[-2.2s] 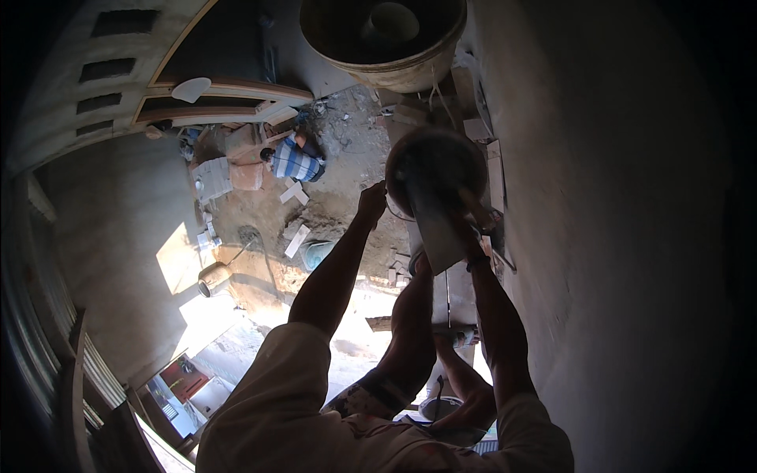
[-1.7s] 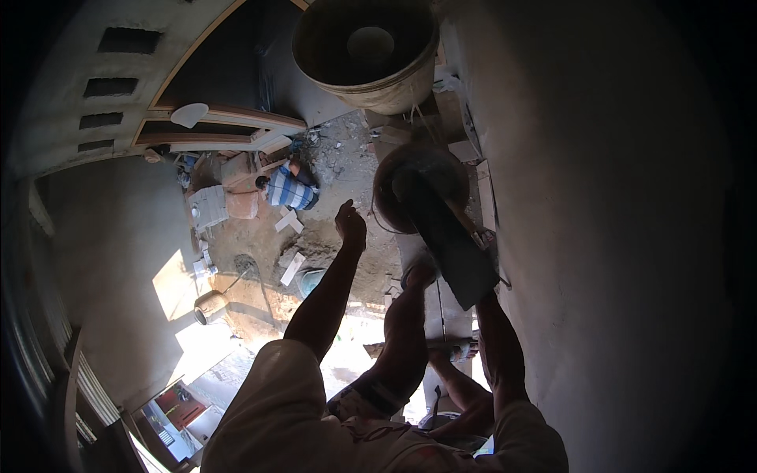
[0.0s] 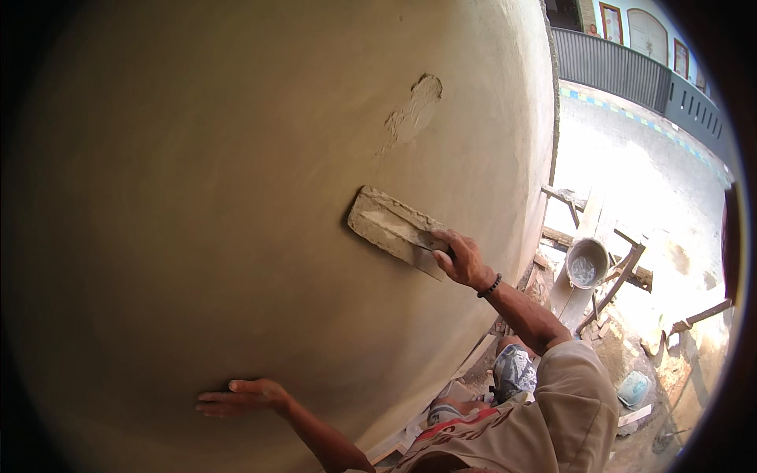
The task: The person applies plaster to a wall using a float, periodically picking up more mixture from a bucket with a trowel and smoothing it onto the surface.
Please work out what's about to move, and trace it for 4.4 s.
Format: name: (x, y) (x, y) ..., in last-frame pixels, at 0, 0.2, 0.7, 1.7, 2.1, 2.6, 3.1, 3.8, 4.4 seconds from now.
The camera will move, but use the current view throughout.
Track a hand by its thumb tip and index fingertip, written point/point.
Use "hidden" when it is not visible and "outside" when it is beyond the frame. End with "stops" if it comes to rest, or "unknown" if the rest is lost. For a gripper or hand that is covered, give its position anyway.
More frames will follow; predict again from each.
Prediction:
long steel plastering trowel: (400, 232) (478, 100) (351, 312) (433, 238) (489, 88) (496, 88) (310, 253) (349, 140) (285, 286)
left hand: (232, 387)/(201, 396) (229, 385)/(199, 396) (205, 382)/(171, 394) (203, 267)/(140, 243) (200, 220)/(127, 207) (198, 228)/(124, 219) (186, 251)/(112, 237) (124, 360)/(88, 368) (128, 363)/(94, 372)
right hand: (452, 225)/(453, 204) (497, 102)/(486, 104) (385, 310)/(375, 288) (447, 245)/(428, 247) (502, 86)/(491, 93) (501, 93)/(497, 96) (346, 270)/(350, 243) (367, 152)/(376, 129) (320, 298)/(301, 279)

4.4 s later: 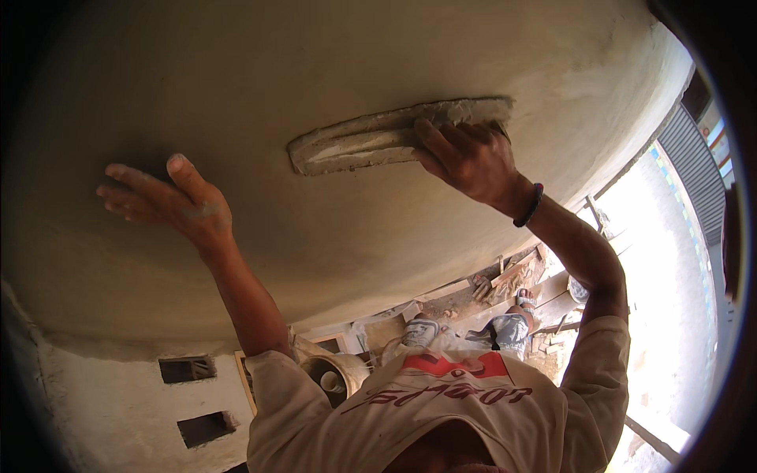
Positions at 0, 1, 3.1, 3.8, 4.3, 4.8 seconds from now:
long steel plastering trowel: (396, 136) (371, 239) hidden (577, 177) (509, 211) (489, 223)
left hand: (176, 158)/(110, 171) (143, 206)/(102, 220) (455, 225)/(442, 211) (442, 223)/(434, 215) unknown
right hand: (423, 164)/(420, 138) (379, 247)/(373, 230) unknown

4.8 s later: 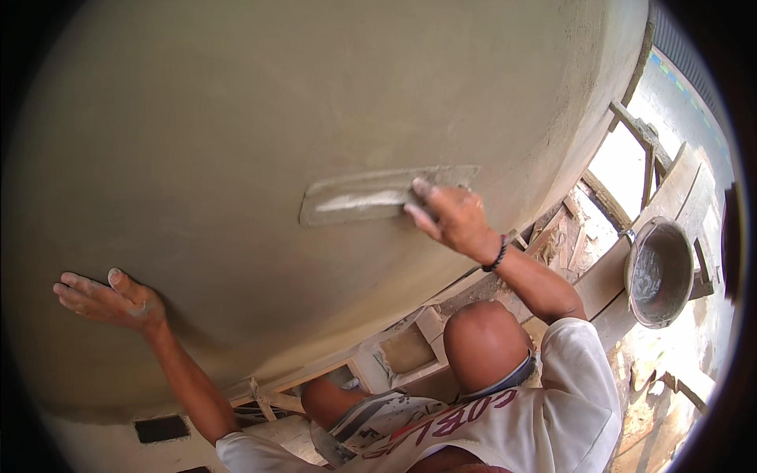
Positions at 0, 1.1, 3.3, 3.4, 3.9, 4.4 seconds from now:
long steel plastering trowel: (388, 195) (566, 33) (343, 340) (310, 372) (279, 453) (301, 460)
left hand: (113, 270)/(66, 270) (112, 264)/(66, 268) (183, 395)/(151, 407) (203, 422)/(170, 432) outside (343, 435)/(333, 430)
right hand: (418, 202)/(424, 175) (581, 23)/(576, 22) (365, 308)/(354, 297) (329, 335)/(324, 327) (305, 419)/(307, 414) (337, 436)/(327, 442)

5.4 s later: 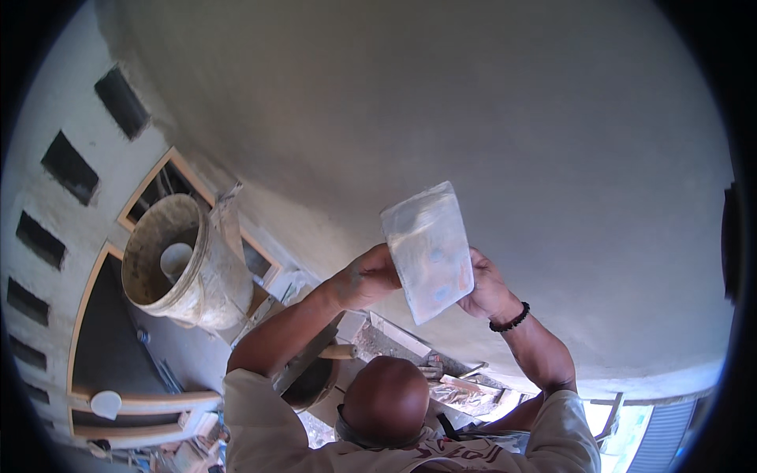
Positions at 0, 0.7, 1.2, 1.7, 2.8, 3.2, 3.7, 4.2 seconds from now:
small rectangular hand float: (427, 252) (589, 340) hidden (703, 286) (689, 310) (702, 314) (693, 280) (718, 197)
left hand: (407, 281)/(431, 249) (609, 275)/(600, 268) (670, 295)/(686, 258) (696, 305)/(714, 270) (657, 219)/(674, 152) (653, 223)/(672, 162) (657, 212)/(674, 149) (650, 208)/(669, 147)
right hand: (451, 261)/(432, 245) (602, 343)/(568, 302) unknown

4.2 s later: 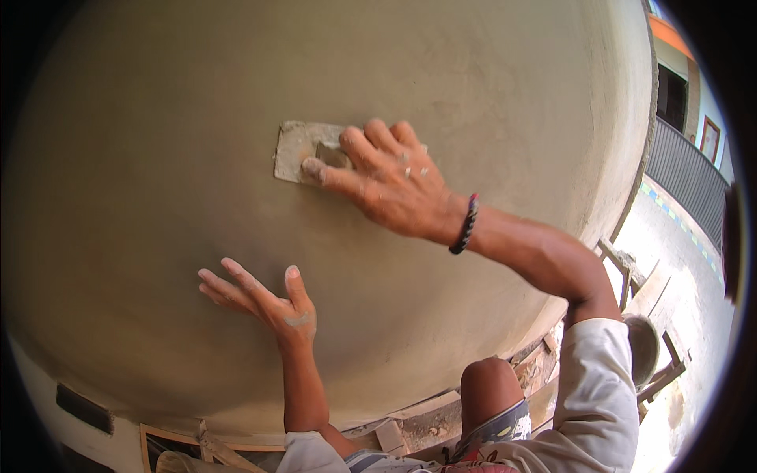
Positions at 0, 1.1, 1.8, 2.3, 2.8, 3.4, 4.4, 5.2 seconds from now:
small rectangular hand float: (322, 156) (244, 156) (235, 77) (284, 159) (370, 267) (547, 148) (508, 224) (513, 154)
left hand: (283, 269)/(219, 260) (243, 268)/(183, 268) (188, 285)/(147, 297) (208, 275)/(157, 282) (300, 250)/(232, 229) (368, 241)/(355, 194) (406, 225)/(399, 172) (358, 172)/(334, 107)
right hand: (370, 151)/(339, 135) (291, 108)/(258, 88) (257, 109)/(226, 101) (329, 212)/(294, 201) (398, 259)/(371, 254) (520, 172)/(517, 150) (512, 220)/(518, 202) (521, 140)/(518, 119)

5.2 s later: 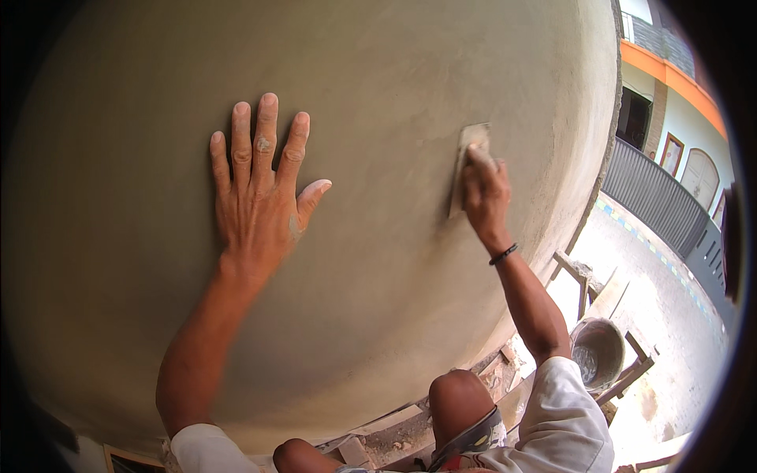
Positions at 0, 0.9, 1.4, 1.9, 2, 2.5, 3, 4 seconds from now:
small rectangular hand float: (470, 169) (447, 130) (441, 32) (403, 6) (436, 7) outside outside outside
left hand: (320, 181)/(304, 113) (329, 183)/(310, 115) (334, 183)/(316, 117) (318, 176)/(279, 110) (312, 175)/(274, 110) (319, 187)/(274, 122) (311, 197)/(263, 129) (305, 210)/(240, 147)
right hand: (478, 156)/(477, 136) (455, 138)/(448, 116) (439, 34)/(431, 15) outside outside outside outside outside

